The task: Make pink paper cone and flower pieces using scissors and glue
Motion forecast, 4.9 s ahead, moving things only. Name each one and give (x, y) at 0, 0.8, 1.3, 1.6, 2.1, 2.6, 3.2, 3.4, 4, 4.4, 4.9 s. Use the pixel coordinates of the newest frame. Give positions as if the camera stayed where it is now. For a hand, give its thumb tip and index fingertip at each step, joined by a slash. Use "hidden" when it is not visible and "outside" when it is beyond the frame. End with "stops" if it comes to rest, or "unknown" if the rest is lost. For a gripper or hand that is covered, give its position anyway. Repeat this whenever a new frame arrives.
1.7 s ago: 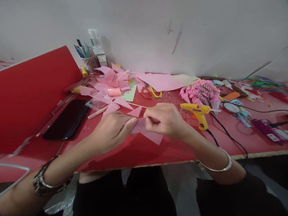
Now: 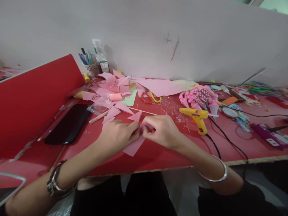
pink paper sheet: (135, 143) (136, 140) (141, 131) (146, 115) (135, 112) (140, 115) (140, 128) (138, 128) (136, 123) (138, 121) (136, 119)
pink paper strip: hidden hidden hidden hidden hidden (151, 118) (148, 129) (146, 130) (143, 119) (149, 117) (147, 113)
left hand: (136, 127)/(129, 133) (137, 125)/(134, 129) (118, 122)/(116, 130) (112, 116)/(113, 122) (132, 113)/(135, 125) (125, 106)/(123, 100) (141, 108)/(135, 117) (141, 107)/(135, 116) (137, 107)/(130, 116) (137, 109)/(129, 118) (131, 107)/(124, 115)
right hand: (146, 128)/(147, 131) (142, 127)/(149, 134) (152, 121)/(168, 126) (161, 114)/(165, 123) (140, 136)/(141, 123) (151, 106)/(153, 115) (149, 109)/(155, 118) (146, 111)/(152, 120) (143, 117)/(146, 121) (149, 110)/(157, 118) (147, 112)/(153, 118)

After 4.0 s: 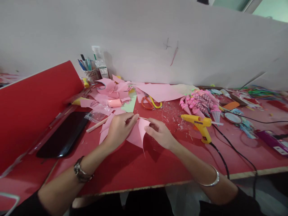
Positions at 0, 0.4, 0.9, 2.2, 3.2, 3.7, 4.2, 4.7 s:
pink paper sheet: (136, 133) (138, 131) (136, 129) (123, 110) (114, 98) (118, 105) (101, 99) (92, 76)
pink paper strip: (144, 130) (150, 128) (148, 123) (158, 114) (119, 81) (115, 77) (115, 77) hidden
scissors with yellow and orange handles: (149, 101) (149, 101) (149, 101) (149, 101) (149, 101) (149, 101) (147, 99) (142, 88)
left hand: (137, 116)/(130, 126) (137, 118)/(128, 127) (131, 116)/(123, 125) (117, 102)/(112, 110) (114, 105)/(106, 111) (122, 107)/(119, 117) (105, 99)/(107, 112) (101, 80)/(93, 89)
right hand: (143, 127)/(147, 130) (150, 119)/(158, 127) (148, 121)/(154, 127) (158, 112)/(162, 121) (127, 80)/(124, 85) (128, 105)/(129, 111) (143, 99)/(144, 99) (134, 97)/(137, 101)

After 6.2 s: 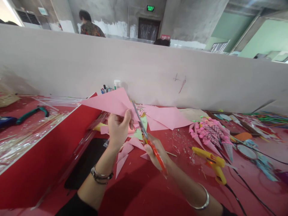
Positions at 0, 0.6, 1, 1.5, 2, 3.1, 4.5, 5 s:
pink paper sheet: (115, 102) (115, 102) (114, 102) (115, 101) (116, 103) (151, 126) (158, 172) (154, 192)
scissors with yellow and orange handles: (146, 136) (147, 136) (147, 136) (147, 137) (147, 137) (162, 130) stops
left hand: (130, 110)/(132, 122) (130, 110)/(132, 123) (129, 109)/(131, 121) (130, 110)/(132, 119) (131, 111)/(133, 124) (157, 135)/(159, 140) (152, 175)/(150, 151) (151, 196)/(156, 186)
right hand: (142, 144)/(147, 147) (144, 144)/(148, 147) (143, 147)/(147, 145) (142, 145)/(147, 146) (142, 144)/(148, 148) (160, 123)/(156, 121) (159, 178)/(159, 177) (158, 192)/(153, 189)

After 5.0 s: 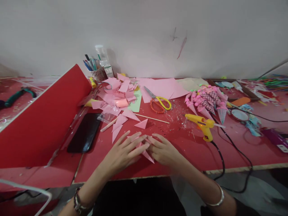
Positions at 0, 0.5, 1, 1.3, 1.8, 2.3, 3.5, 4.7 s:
pink paper sheet: (145, 150) (143, 146) (140, 141) (140, 139) (140, 139) (140, 139) (141, 139) (142, 132)
left hand: (142, 153)/(146, 146) (130, 150)/(133, 150) (132, 149)/(133, 149) (131, 144)/(129, 149) (129, 141)/(126, 148) (129, 143)/(128, 143) (125, 148)/(135, 142) (137, 140)/(139, 132)
right hand: (148, 149)/(144, 148) (152, 149)/(148, 148) (150, 143)/(150, 147) (149, 139)/(152, 144) (148, 136)/(152, 141) (148, 135)/(152, 141) (161, 147)/(145, 146) (153, 134)/(152, 136)

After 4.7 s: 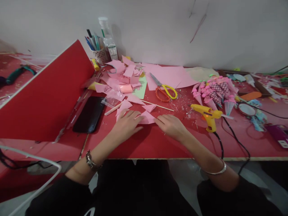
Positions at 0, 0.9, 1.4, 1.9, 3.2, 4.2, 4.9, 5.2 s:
pink paper sheet: (146, 118) (157, 120) (149, 128) (148, 129) (147, 122) (138, 118) (145, 103) (149, 96)
left hand: (141, 125)/(143, 118) (121, 105)/(121, 109) (147, 124)/(140, 132) (140, 125)/(130, 135) (148, 135)/(148, 113) (128, 113)/(130, 113) (145, 108)/(142, 111) (149, 100)/(149, 106)
right hand: (157, 121)/(156, 123) (168, 112)/(169, 119) (153, 121)/(150, 125) (166, 116)/(165, 121) (151, 126)/(147, 120) (149, 128)/(144, 120) (155, 107)/(157, 108) (152, 104)/(150, 108)

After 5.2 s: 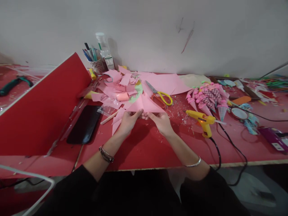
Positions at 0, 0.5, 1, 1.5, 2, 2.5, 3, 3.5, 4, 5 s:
pink paper sheet: (144, 105) (146, 108) (145, 111) (144, 113) (141, 116) (140, 118) (139, 115) (140, 117) (141, 118) (146, 117)
left hand: (145, 109)/(145, 114) (143, 114)/(143, 119) (143, 118)/(143, 121) (143, 121)/(145, 121) (144, 118)/(147, 119) (145, 120)/(144, 128) (142, 113)/(142, 123) (142, 116)/(137, 124) stops
right hand: (147, 112)/(146, 116) (147, 114)/(146, 118) (146, 118)/(145, 118) (144, 118)/(142, 119) (144, 121)/(142, 123) (147, 114)/(147, 112) (149, 112)/(148, 119) (144, 116)/(148, 121) (143, 120)/(145, 124) (146, 115)/(144, 123)

